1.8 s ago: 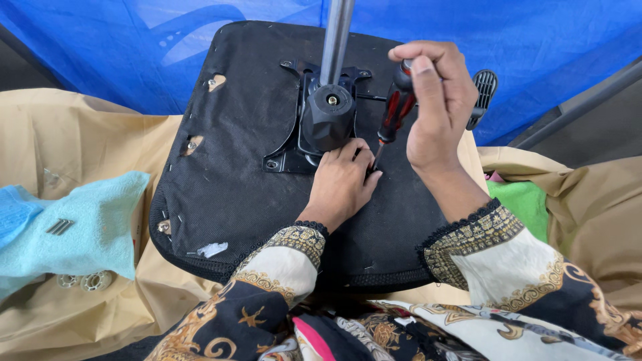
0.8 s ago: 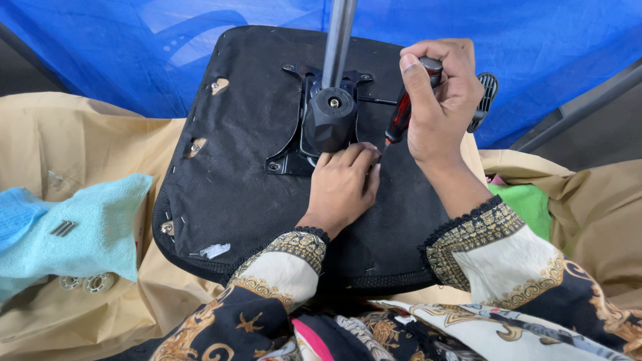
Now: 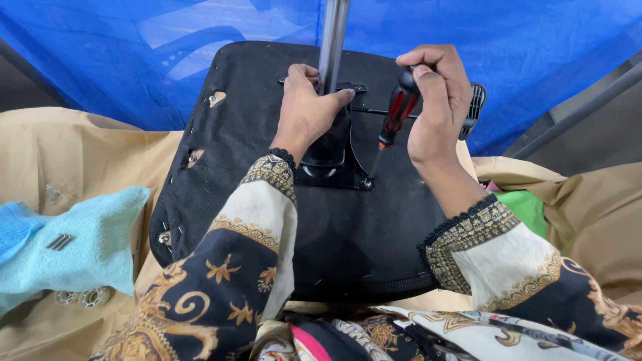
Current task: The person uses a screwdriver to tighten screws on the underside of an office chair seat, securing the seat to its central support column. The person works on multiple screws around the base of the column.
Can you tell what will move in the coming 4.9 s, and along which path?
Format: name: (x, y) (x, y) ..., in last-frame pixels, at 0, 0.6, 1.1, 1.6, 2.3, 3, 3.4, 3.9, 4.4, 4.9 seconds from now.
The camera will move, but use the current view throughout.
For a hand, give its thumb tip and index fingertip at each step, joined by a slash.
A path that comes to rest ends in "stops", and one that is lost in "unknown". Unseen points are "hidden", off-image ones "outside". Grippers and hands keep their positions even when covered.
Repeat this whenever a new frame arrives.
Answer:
red and black screwdriver: (395, 118) (393, 123) (408, 120) (410, 119) (411, 119) (416, 112) (418, 110) (408, 108) (380, 61) (379, 71)
small metal screw: (367, 183) (373, 188) (381, 188) (381, 187) (379, 185) (378, 181) (379, 181) (379, 182) (374, 176) (375, 176)
left hand: (348, 95)/(311, 74) (382, 39)/(319, 10) (404, 76)/(397, 79) (400, 57)/(397, 71) (401, 59)/(399, 67) (407, 77)/(413, 83) (423, 102)/(406, 105) (419, 116)/(402, 109) (400, 54)/(381, 66) (401, 66)/(378, 71)
right hand: (425, 70)/(407, 67) (401, 64)/(404, 66) (432, 62)/(428, 60) (447, 69)/(422, 64) (440, 68)/(421, 65) (455, 63)/(444, 41) (449, 52)/(440, 45) (436, 50)/(433, 37) (379, 169)/(379, 163) (375, 182)/(370, 172)

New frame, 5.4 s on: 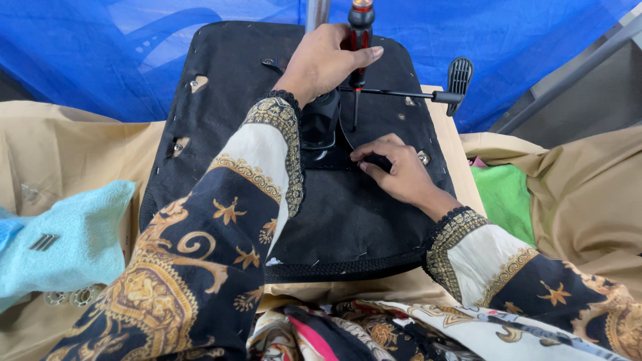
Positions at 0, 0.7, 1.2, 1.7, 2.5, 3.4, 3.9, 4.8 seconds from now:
red and black screwdriver: (358, 60) (359, 60) (365, 61) (425, 86) (413, 101) (377, 102) (366, 105) (357, 106)
left hand: (380, 53)/(357, 57) (378, 57)/(355, 51) (383, 68)/(359, 54) (435, 105)/(419, 63) (351, 171)/(343, 150) (351, 173)/(348, 158) stops
right hand: (363, 166)/(355, 153) (355, 166)/(352, 155) (359, 162)/(354, 140) (400, 98)/(410, 81) (405, 87)/(411, 87) (358, 101)/(406, 47) (388, 70)/(373, 56) (365, 54)/(354, 54)

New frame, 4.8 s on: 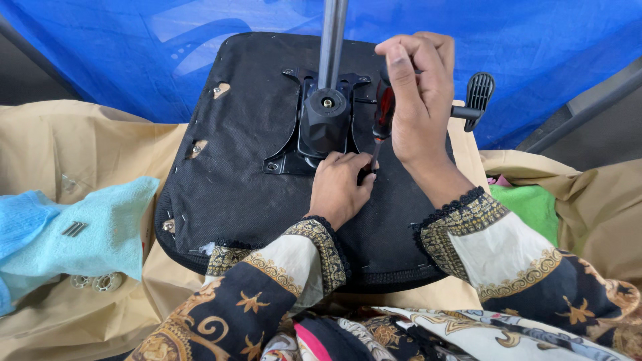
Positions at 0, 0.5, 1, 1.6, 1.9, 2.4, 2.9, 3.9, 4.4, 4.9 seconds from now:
right hand: (395, 57)/(383, 56) (413, 57)/(390, 58) (417, 54)/(393, 46) (393, 51)/(378, 52) (375, 51)/(379, 56) (407, 56)/(389, 53) (387, 56)/(382, 47) (408, 49)/(387, 52) (410, 62)/(385, 50) (403, 55)/(404, 41)

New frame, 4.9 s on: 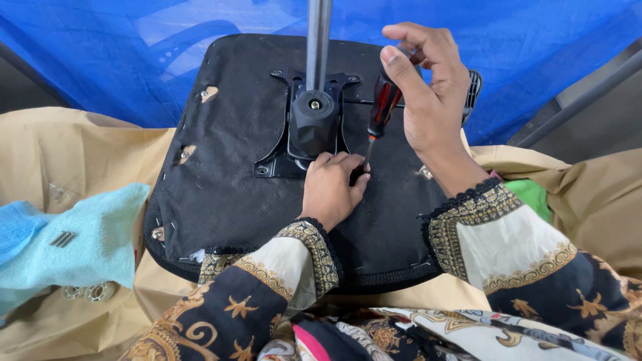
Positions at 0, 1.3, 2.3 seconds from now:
right hand: (388, 55)/(389, 42) (388, 50)/(367, 51) (372, 50)/(366, 46)

